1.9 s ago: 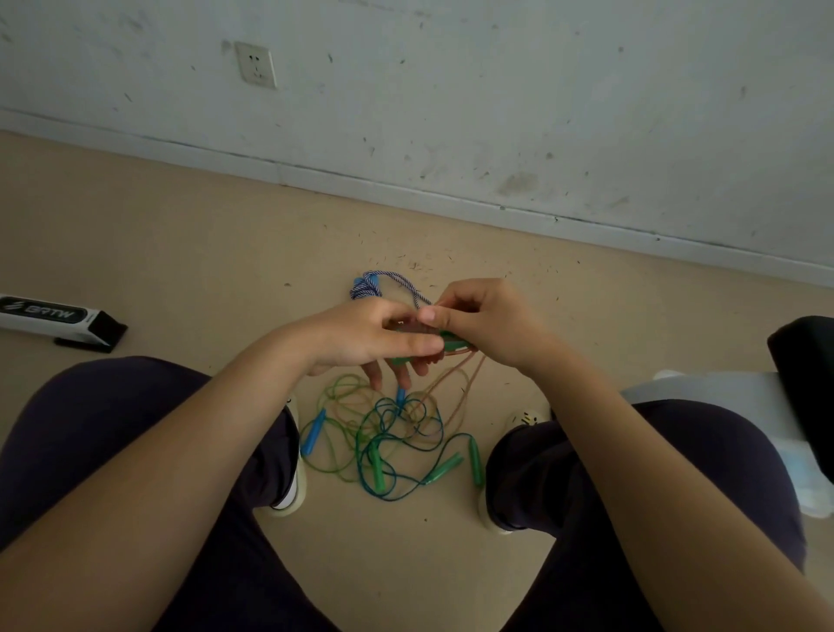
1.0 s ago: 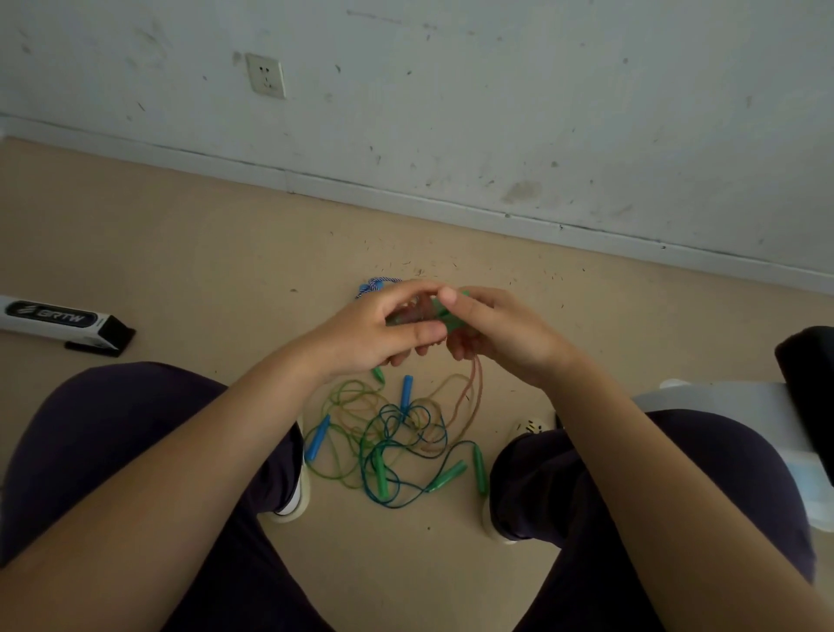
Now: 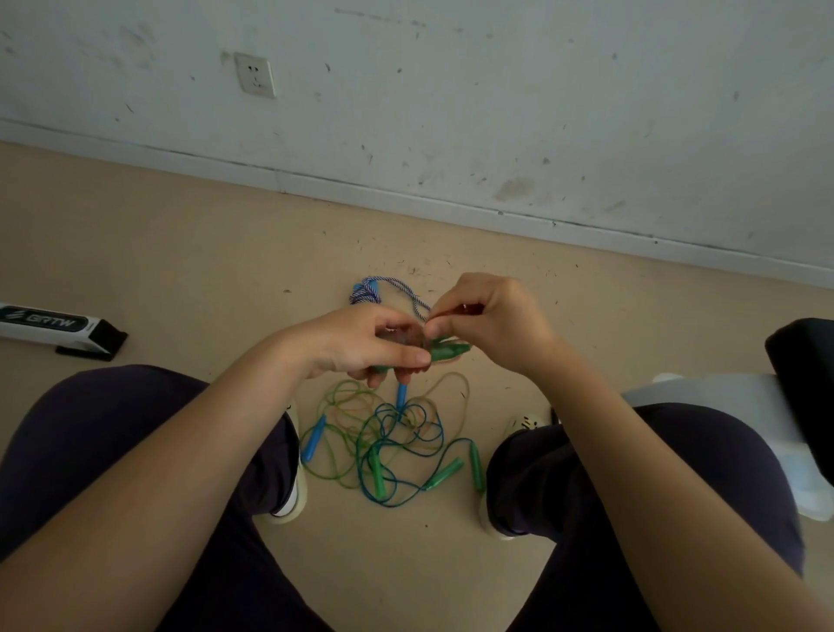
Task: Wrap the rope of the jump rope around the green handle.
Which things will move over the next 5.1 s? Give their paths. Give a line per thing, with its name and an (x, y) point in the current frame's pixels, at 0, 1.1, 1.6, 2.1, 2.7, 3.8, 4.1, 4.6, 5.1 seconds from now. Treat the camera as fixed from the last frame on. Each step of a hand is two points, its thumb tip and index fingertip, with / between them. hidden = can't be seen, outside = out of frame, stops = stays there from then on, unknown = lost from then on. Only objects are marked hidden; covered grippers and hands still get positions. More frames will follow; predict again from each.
red jump rope with green handles: (414, 344) (389, 274) (368, 264) (378, 271) (415, 342) (404, 319) (410, 321) (417, 333) (415, 337)
left hand: (428, 354)/(428, 349) (415, 268)/(406, 263) (390, 264)/(372, 248) (398, 274)/(381, 253) (447, 365)/(446, 339) (421, 323)/(430, 303) (428, 322)/(432, 310) (438, 334)/(440, 319) (438, 341)/(440, 326)
right hand: (426, 325)/(428, 320) (424, 306)/(424, 309) (422, 301)/(434, 327) (425, 301)/(432, 319) (428, 317)/(427, 314) (471, 271)/(468, 273) (480, 250)/(478, 267) (504, 228)/(464, 251) (459, 254)/(446, 252)

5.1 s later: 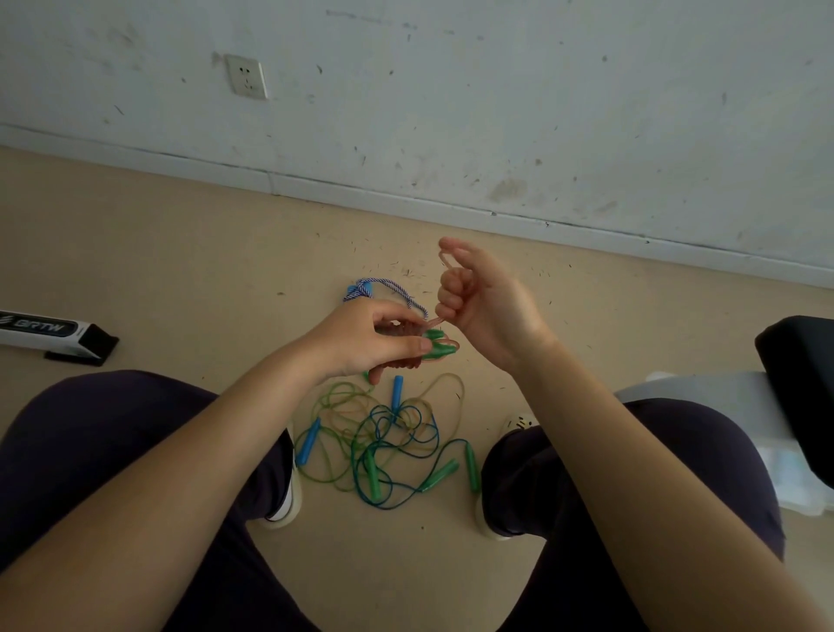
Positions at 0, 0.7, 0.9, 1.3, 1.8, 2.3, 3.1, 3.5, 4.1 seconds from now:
red jump rope with green handles: (408, 339) (408, 329) (406, 331) (390, 304) (388, 288) (387, 289) (393, 299) stops
left hand: (431, 343)/(433, 327) (428, 327)/(426, 314) (428, 327)/(426, 314) (412, 302)/(410, 292) (404, 290)/(400, 271) (411, 300)/(411, 269) (422, 310)/(418, 280) (423, 312)/(419, 281) (424, 317)/(421, 285)
right hand: (451, 256)/(438, 254) (451, 260)/(465, 249) (437, 272)/(448, 271) (442, 276)/(445, 265) (427, 287)/(430, 279) (431, 277)/(450, 280) (428, 290)/(440, 291) (432, 289)/(440, 288) (427, 302)/(438, 302)

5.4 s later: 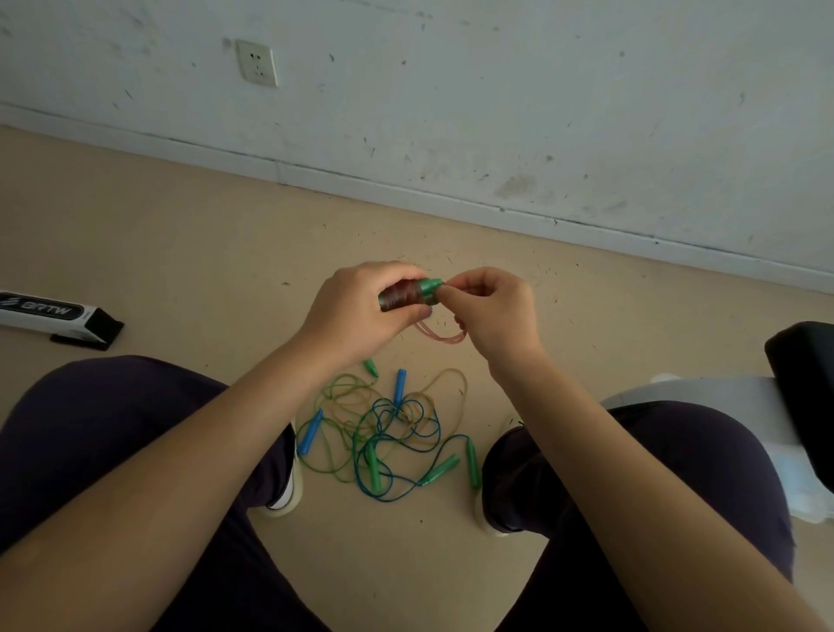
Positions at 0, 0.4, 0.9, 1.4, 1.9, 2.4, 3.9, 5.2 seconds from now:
red jump rope with green handles: (405, 293) (405, 288) (402, 291) (401, 285) (402, 288) (406, 291) (404, 331) (414, 331)
left hand: (430, 308)/(429, 276) (434, 306)/(433, 273) (432, 305)/(430, 276) (431, 299)/(426, 274) (430, 303)/(430, 276) (435, 304)/(431, 273) (434, 319)/(416, 318) (450, 322)/(416, 323)
right hand: (442, 290)/(446, 290) (441, 286)/(448, 286) (440, 287)/(445, 288) (437, 292)/(445, 288) (443, 285)/(447, 279) (437, 294)/(441, 291) (446, 272)/(458, 297) (453, 282)/(479, 281)

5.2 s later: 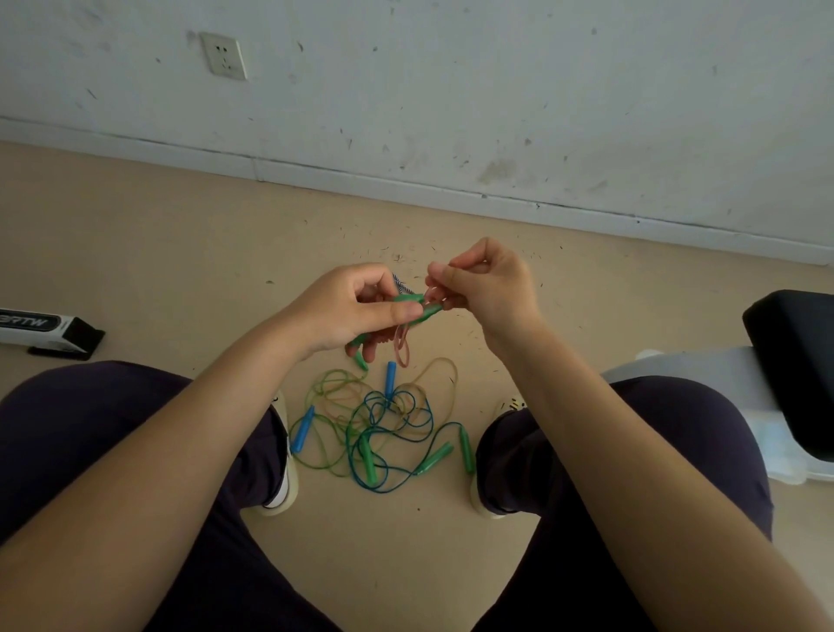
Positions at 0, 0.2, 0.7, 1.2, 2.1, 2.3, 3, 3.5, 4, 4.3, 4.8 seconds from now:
red jump rope with green handles: (395, 321) (391, 324) (387, 330) (387, 322) (391, 319) (391, 313) (398, 333) (395, 319) (393, 325) (369, 315) (357, 296)
left hand: (430, 309)/(396, 312) (431, 322)/(396, 312) (415, 320)/(414, 320) (424, 314)/(407, 328) (439, 319)/(401, 327) (436, 319)/(402, 323) (450, 354)/(419, 344) (419, 294)/(419, 318) (417, 309)/(422, 326) (406, 293)/(384, 327) (393, 293)/(374, 307)
right hand: (432, 269)/(458, 267) (435, 261)/(461, 264) (410, 283)/(411, 294) (421, 260)/(419, 288) (434, 261)/(433, 279) (437, 262)/(432, 279) (460, 250)/(472, 261) (419, 268)/(428, 268) (406, 270)/(425, 288) (431, 261)/(432, 273) (448, 242)/(461, 255)

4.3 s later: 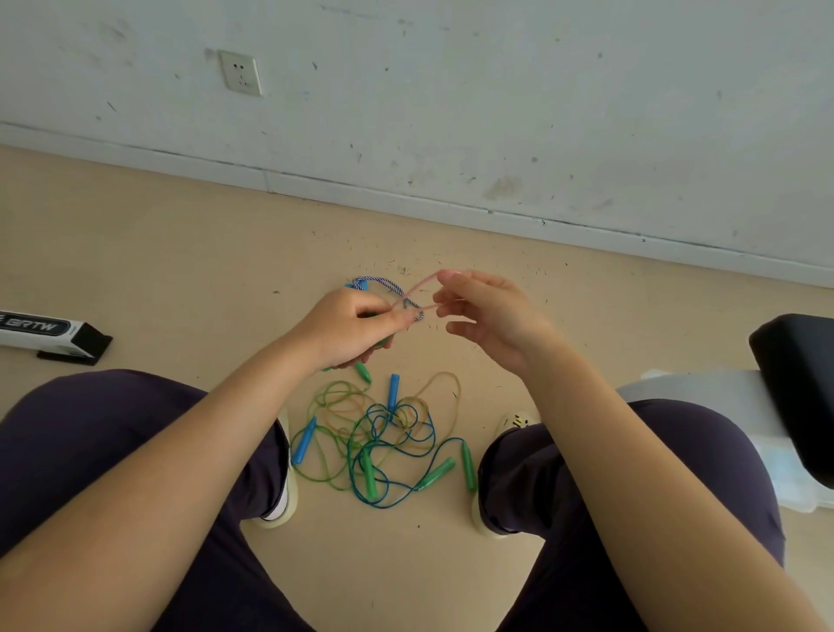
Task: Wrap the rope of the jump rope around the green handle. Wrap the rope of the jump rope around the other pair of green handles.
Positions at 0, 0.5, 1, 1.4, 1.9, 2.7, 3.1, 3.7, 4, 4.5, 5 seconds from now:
red jump rope with green handles: (375, 330) (364, 311) (378, 311) (392, 347) stops
green jump rope with green handles: (343, 430) (343, 430) (343, 430) (343, 430) (345, 435) (382, 321) (377, 365) (392, 367) (402, 338) (400, 350) (399, 344)
blue jump rope with green handles: (400, 455) (400, 455) (400, 455) (400, 455) (400, 455) (411, 356) (413, 466) (399, 466) stops
yellow jump rope with blue handles: (382, 422) (382, 422) (382, 422) (382, 422) (389, 417) (420, 331) (435, 400) (395, 459) stops
left hand: (413, 309)/(390, 342) (400, 309)/(380, 323) (393, 306)/(366, 305) (376, 320)/(354, 308) (362, 405)/(353, 405) (393, 261)/(394, 265) (396, 294)/(395, 299) (410, 305)/(412, 313) (417, 311)/(415, 310) (432, 359)/(421, 355) (406, 322)/(402, 329)
right hand: (439, 278)/(439, 291) (455, 259)/(468, 272) (435, 279)/(437, 291) (401, 306)/(411, 309) (384, 394)/(394, 394) (407, 298)/(413, 291) (425, 319)/(428, 312) (407, 327)/(410, 329) (443, 282)/(441, 300) (417, 311)/(439, 350) (447, 290)/(447, 319)

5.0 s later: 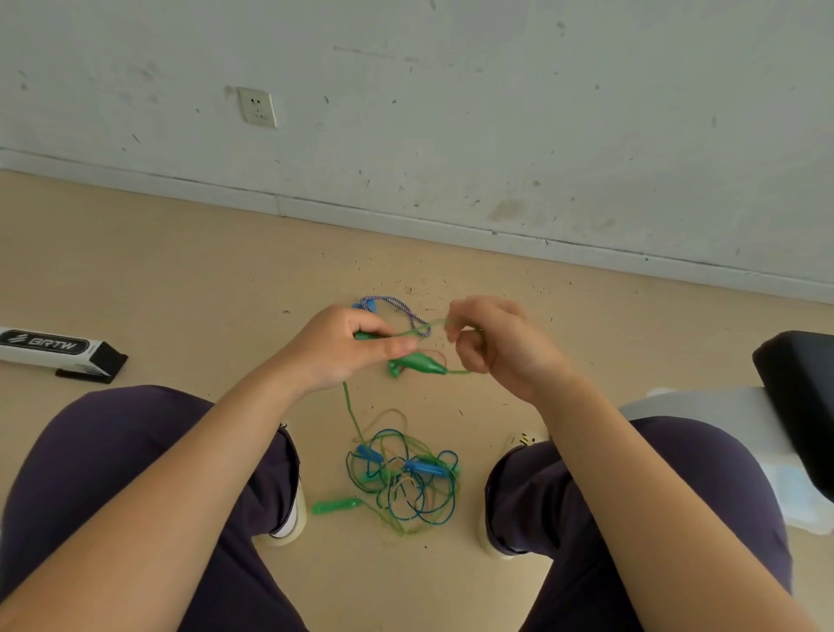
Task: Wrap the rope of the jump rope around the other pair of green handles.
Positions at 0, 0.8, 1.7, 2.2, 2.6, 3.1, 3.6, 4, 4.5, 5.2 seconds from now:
green jump rope with green handles: (405, 360) (406, 363) (409, 366) (392, 346) (407, 365) (406, 360) (404, 341) (406, 355) (377, 337) (371, 318)
left hand: (413, 339)/(408, 346) (413, 341)/(412, 351) (407, 337)/(415, 350) (385, 321)/(394, 335) (399, 353)/(413, 346) (402, 347)/(417, 340) (387, 349)/(397, 355) (412, 374)/(417, 375) (389, 357)/(380, 366) (391, 351)/(379, 355)
right hand: (451, 309)/(451, 336) (416, 340)/(422, 344) (408, 353)/(411, 344) (444, 327)/(450, 317) (425, 338)/(431, 341) (410, 351)/(421, 339) (460, 307)/(454, 318) (414, 353)/(414, 349) (444, 334)/(451, 335) (431, 334)/(434, 328)

